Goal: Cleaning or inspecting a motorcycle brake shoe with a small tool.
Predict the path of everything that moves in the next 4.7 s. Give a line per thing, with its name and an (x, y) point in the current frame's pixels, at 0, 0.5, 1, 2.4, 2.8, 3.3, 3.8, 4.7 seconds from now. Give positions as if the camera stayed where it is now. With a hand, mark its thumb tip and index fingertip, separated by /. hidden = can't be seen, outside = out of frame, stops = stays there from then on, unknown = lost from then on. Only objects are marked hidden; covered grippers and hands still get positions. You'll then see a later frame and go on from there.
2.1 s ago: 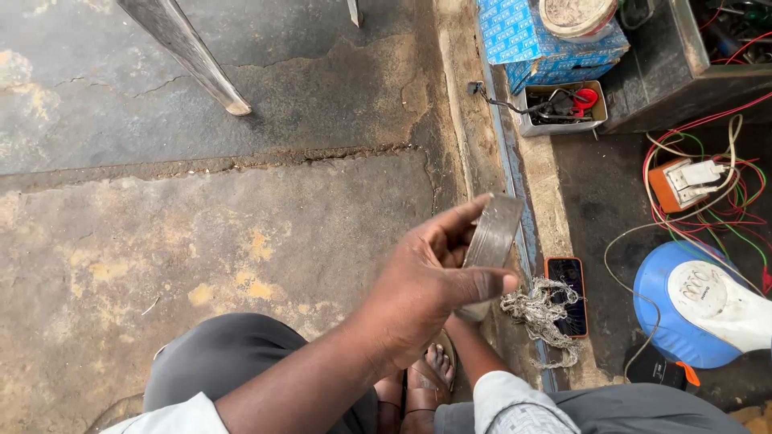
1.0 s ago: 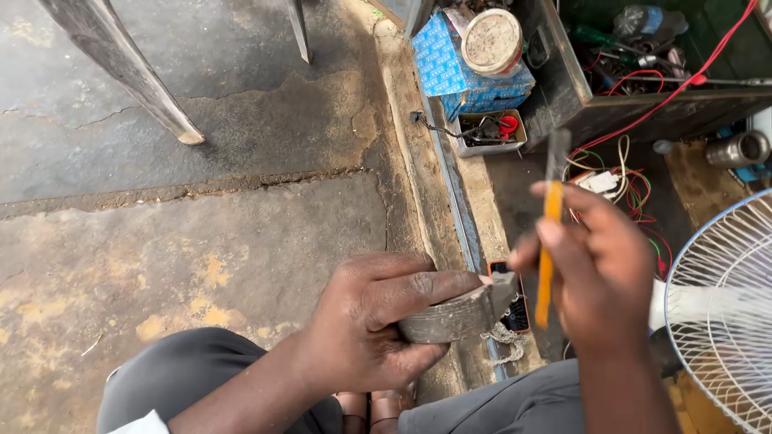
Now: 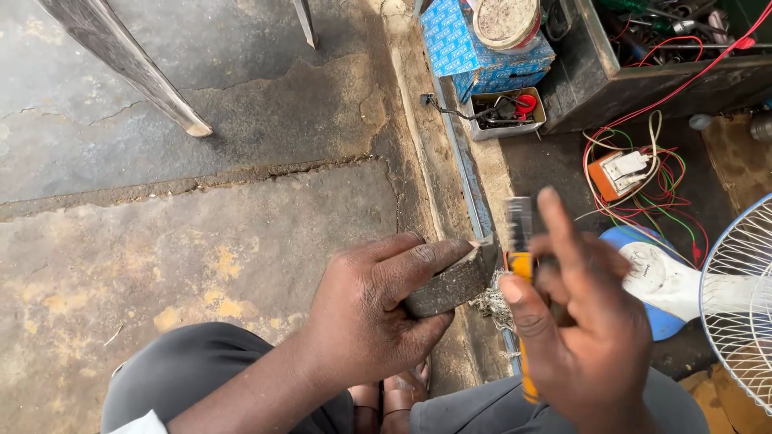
orange hacksaw blade: (523, 298) (502, 327) (503, 326) (508, 331) stops
right hand: (502, 286)/(521, 197) (493, 296)/(494, 230) (492, 298)/(486, 236) (494, 297)/(492, 235) (495, 293)/(493, 231) (498, 295)/(494, 237) (498, 291)/(494, 228) (498, 294)/(495, 234)

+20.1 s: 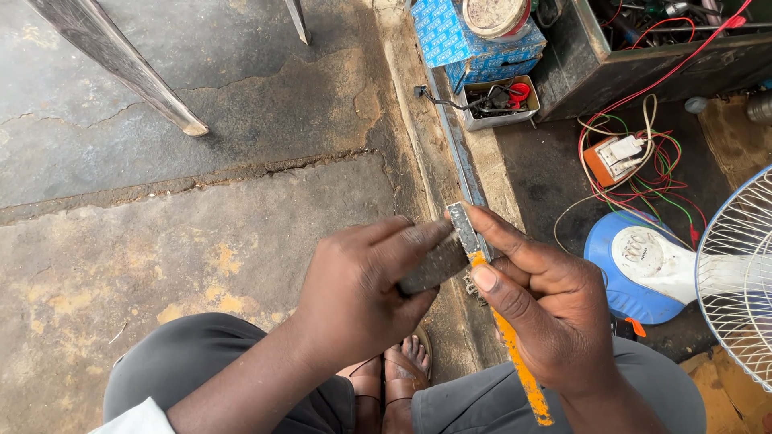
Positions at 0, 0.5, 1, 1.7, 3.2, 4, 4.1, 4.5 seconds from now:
grey curved metal part: (433, 265) (429, 261) (431, 264) (433, 269) (395, 263) (417, 267) (415, 264) (421, 268)
orange hacksaw blade: (499, 313) (498, 315) (498, 313) (499, 314) (498, 324) (481, 319) stops
left hand: (431, 291)/(445, 217) (430, 290)/(446, 222) (428, 295)/(447, 224) (429, 295)/(446, 222) (402, 283)/(411, 226) (412, 296)/(434, 223) (414, 293)/(433, 222) (419, 294)/(434, 223)
right hand: (482, 280)/(476, 216) (481, 281)/(477, 216) (481, 278)/(477, 216) (480, 279)/(476, 215) (490, 285)/(467, 217) (460, 283)/(455, 218) (461, 282)/(458, 218) (465, 281)/(462, 216)

